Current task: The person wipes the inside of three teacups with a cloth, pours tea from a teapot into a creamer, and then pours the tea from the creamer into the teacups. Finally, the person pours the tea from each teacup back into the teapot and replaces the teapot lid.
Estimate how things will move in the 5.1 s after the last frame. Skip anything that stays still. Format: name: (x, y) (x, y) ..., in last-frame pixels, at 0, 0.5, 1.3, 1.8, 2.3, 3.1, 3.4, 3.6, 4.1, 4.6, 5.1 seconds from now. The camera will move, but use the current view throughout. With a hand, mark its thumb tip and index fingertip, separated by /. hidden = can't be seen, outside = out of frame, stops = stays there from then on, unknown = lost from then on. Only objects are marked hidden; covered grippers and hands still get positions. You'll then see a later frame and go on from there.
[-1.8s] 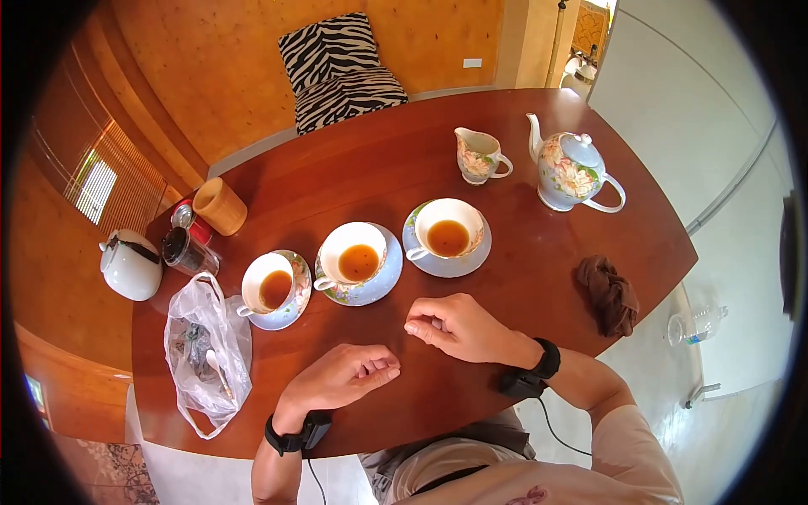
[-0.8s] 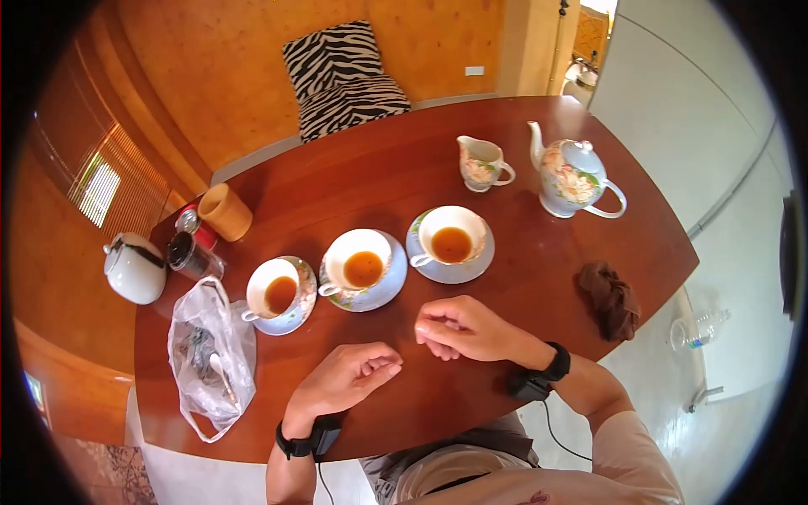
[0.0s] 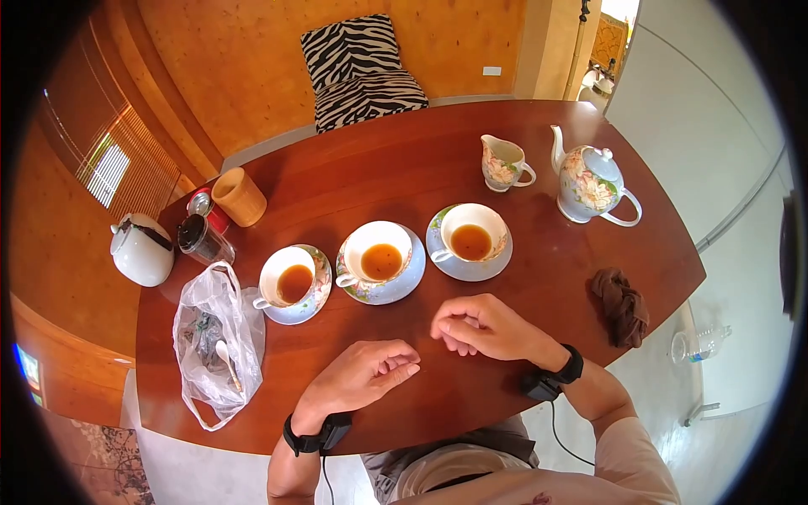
floral porcelain teapot: (588, 186) (588, 186) (589, 186) (592, 203) (577, 216) stops
porcelain teapot lid: (601, 163) (601, 163) (601, 163) (601, 163) (601, 163) (601, 163) (601, 163) (601, 163) (608, 194) (603, 189) (626, 208)
right hand: (444, 323)/(444, 339) (595, 246)/(584, 237) (637, 192)/(631, 226) (645, 217)/(641, 251) (635, 229)/(630, 264) (635, 230)/(626, 267) (635, 232)/(624, 270) (632, 236)/(621, 270) (597, 186)/(605, 180) (600, 180)/(604, 176) (635, 210)/(627, 209)

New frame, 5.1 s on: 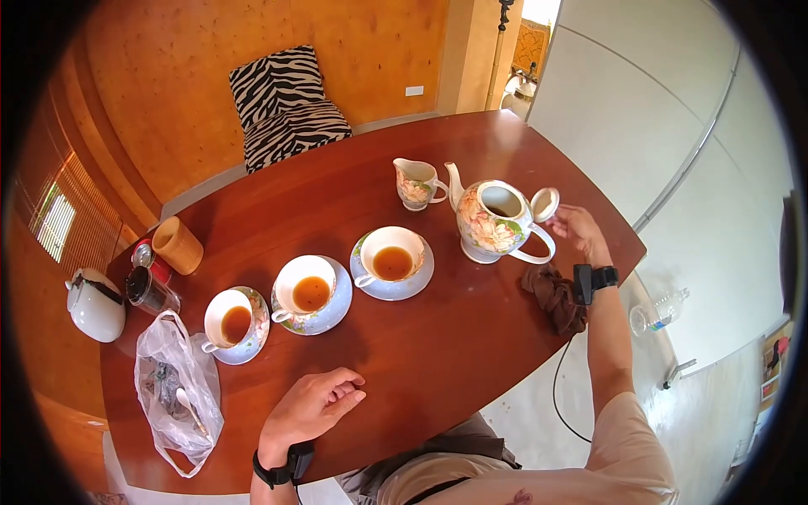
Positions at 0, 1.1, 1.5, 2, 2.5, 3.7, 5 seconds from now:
porcelain teapot lid: (544, 205) (546, 226) stops
floral porcelain teacup: (229, 319) (229, 319) (229, 319) (229, 319) (229, 319) (228, 320) (380, 215)
right hand: (556, 205)/(548, 205) (547, 217)/(551, 217) (547, 219)/(553, 217) (507, 255)/(502, 245) (367, 339)/(361, 337) (365, 373)/(366, 370) (389, 368)/(391, 373)

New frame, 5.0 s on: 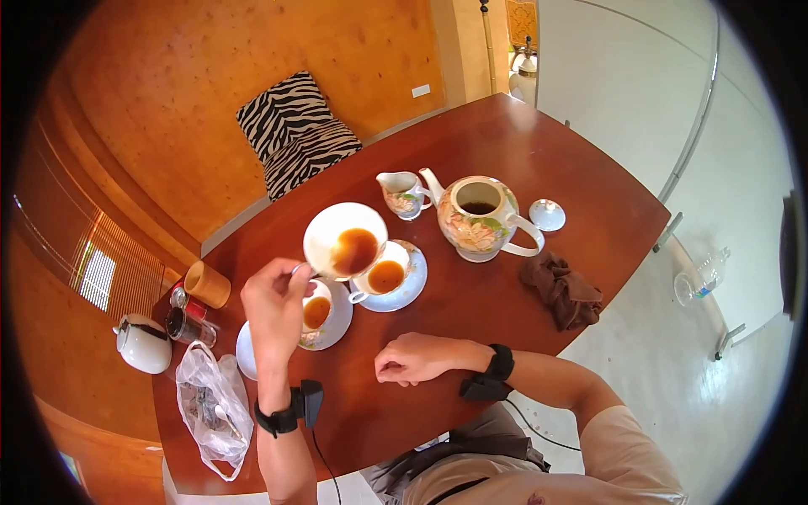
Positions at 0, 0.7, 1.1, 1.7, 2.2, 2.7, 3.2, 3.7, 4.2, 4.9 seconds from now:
floral porcelain teacup: (345, 240) (455, 166) (462, 164) (383, 166) (239, 333) (249, 343) stops
floral porcelain teacup: (317, 309) (317, 309) (317, 309) (317, 309) (317, 309) (317, 309) (317, 309) (317, 309) (309, 307) (405, 187)
left hand: (304, 268)/(305, 271) (431, 174)/(422, 176) (448, 184)/(447, 180) (351, 196)/(353, 200) (226, 359)/(231, 359) (235, 367)/(240, 367) (234, 367)/(239, 366) (273, 353)/(266, 347) (289, 328)/(296, 336) (373, 202)/(369, 215)

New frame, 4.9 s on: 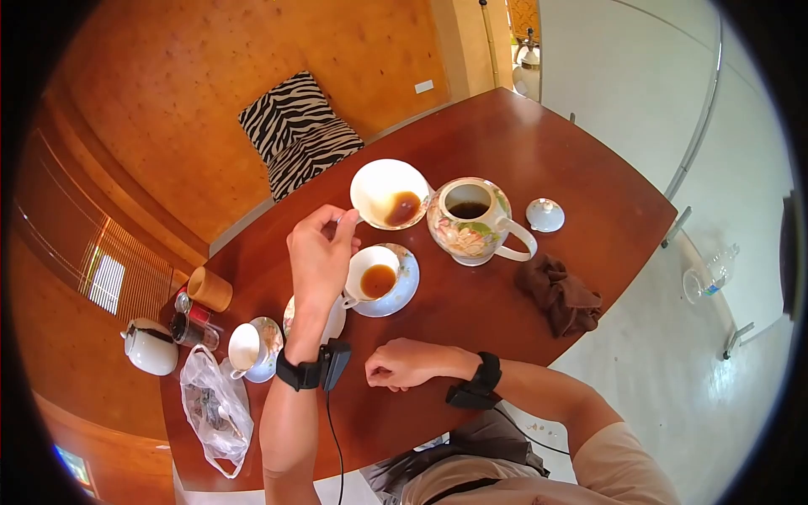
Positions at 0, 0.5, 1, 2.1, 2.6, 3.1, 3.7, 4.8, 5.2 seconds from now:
floral porcelain teacup: (389, 194) (439, 172) (460, 165) (300, 315) stops
floral porcelain teacup: (374, 274) (374, 274) (374, 274) (374, 274) (374, 274) (374, 274) (372, 275) (420, 177) (444, 171)
left hand: (354, 212)/(353, 224) (412, 185)/(402, 188) (446, 202)/(437, 204) (280, 335)/(289, 341) (279, 333)/(287, 335) (333, 329)/(325, 319) (352, 301)/(354, 308) (388, 197)/(384, 205) (424, 193)/(416, 193)

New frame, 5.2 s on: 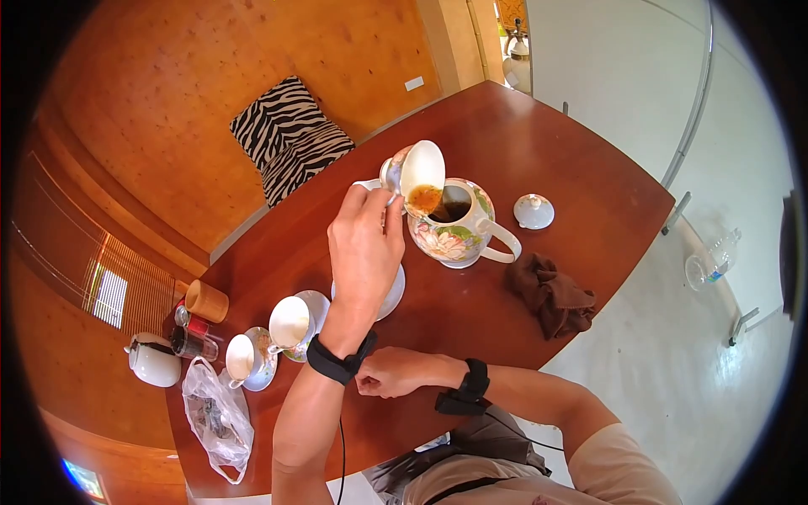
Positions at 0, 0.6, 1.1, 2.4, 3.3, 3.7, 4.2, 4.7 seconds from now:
floral porcelain teacup: (415, 177) (439, 166) (365, 185) (358, 279) stops
left hand: (395, 201)/(387, 201) (422, 216)/(415, 214) (339, 218)/(341, 223) (333, 301)/(338, 304) (271, 382)/(283, 398) (312, 421)/(306, 426) (303, 380)/(318, 397) (315, 380)/(324, 393)
right hand: (364, 391)/(374, 394) (365, 390)/(379, 390) (363, 391)/(374, 391) (364, 399)/(374, 401) (352, 395)/(370, 402) (350, 386)/(366, 396) (345, 377)/(363, 385) (345, 370)/(360, 383)

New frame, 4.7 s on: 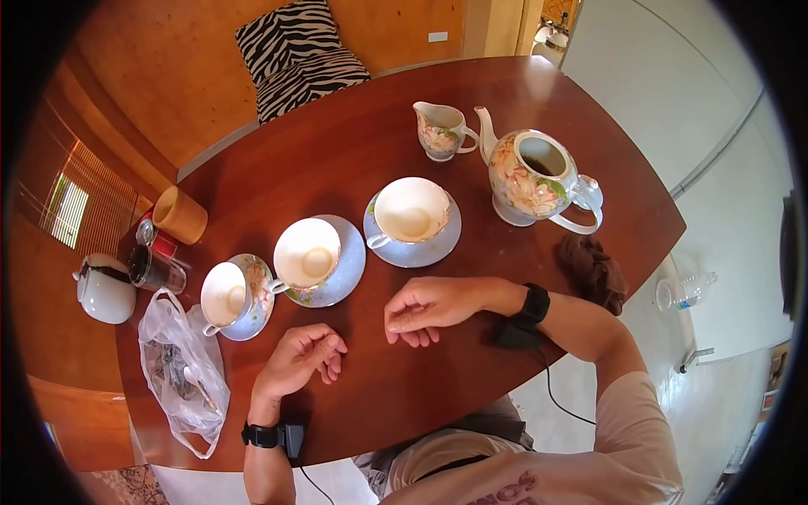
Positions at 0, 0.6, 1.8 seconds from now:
right hand: (390, 326)/(399, 343) (401, 351)/(396, 360) (592, 187)/(593, 176)

